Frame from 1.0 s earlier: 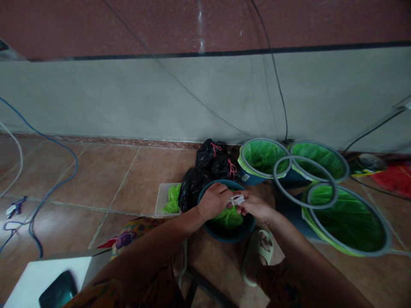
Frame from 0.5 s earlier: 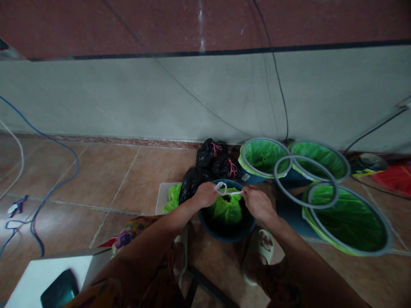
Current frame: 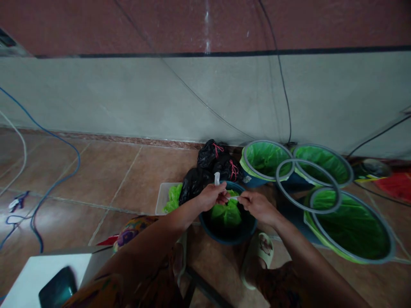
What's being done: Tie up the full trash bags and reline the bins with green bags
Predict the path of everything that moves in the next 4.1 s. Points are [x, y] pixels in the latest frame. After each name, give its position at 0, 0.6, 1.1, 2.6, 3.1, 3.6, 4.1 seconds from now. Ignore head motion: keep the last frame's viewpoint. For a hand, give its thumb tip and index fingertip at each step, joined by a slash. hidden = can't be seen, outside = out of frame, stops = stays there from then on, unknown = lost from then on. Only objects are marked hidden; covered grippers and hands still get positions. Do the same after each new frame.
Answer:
filled green trash bag with white drawstring: [227, 212] [228, 215] [227, 214] [229, 215] [230, 212] [224, 203] [229, 215]
left hand: [230, 182]/[225, 194] [237, 199]/[234, 205] [231, 192]/[230, 195] [227, 199]/[229, 204] [221, 205]/[225, 196] [221, 224]/[222, 224] [237, 192]/[239, 190]
right hand: [239, 199]/[243, 208] [236, 195]/[230, 188] [238, 195]/[236, 200] [234, 199]/[231, 203] [245, 201]/[239, 194] [229, 220]/[222, 207] [237, 197]/[230, 195]

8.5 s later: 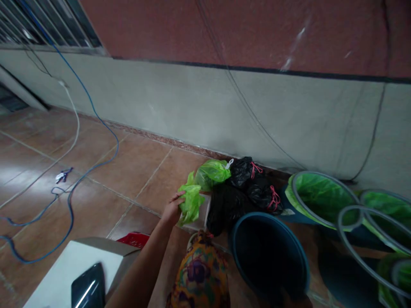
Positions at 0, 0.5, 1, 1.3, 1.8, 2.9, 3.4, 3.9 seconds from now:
empty green bin liner: [191, 200] outside hidden hidden outside [281, 297] [260, 240] [269, 269]
left hand: [186, 200]/[185, 194] outside/[313, 286] outside unknown

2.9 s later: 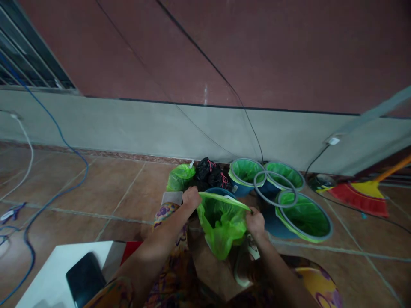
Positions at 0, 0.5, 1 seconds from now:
empty green bin liner: [222, 224] [211, 202] [221, 219]
right hand: [248, 211]/[244, 210] [228, 188]/[227, 191] [242, 213]/[243, 210]

